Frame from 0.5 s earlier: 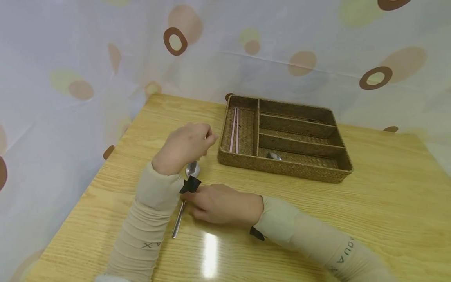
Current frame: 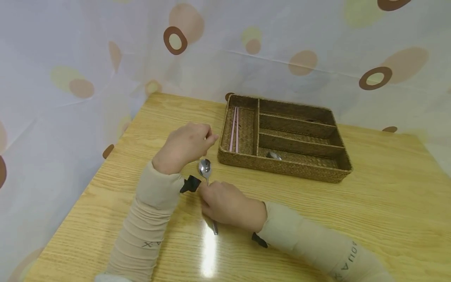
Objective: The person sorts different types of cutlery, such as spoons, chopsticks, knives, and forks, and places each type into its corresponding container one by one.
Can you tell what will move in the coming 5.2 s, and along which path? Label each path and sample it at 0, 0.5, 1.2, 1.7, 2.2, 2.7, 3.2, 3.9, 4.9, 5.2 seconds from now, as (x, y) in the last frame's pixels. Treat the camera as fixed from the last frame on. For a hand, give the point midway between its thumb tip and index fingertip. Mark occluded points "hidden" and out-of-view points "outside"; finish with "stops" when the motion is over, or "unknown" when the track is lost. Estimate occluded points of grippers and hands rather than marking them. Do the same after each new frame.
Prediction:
silver metal spoon: (209, 193) (223, 192) (258, 185) (299, 153) (294, 162) (291, 161) stops
iridescent table knife: hidden hidden hidden hidden (172, 162) (172, 162) (172, 162) (162, 193) (161, 188) (167, 164)
left hand: (220, 141) (220, 143) (215, 145) (226, 153) (228, 154) (228, 156) (201, 161) (174, 200) (172, 195) (177, 172)
right hand: (210, 195) (233, 201) (270, 185) (310, 158) (306, 157) (308, 151) stops

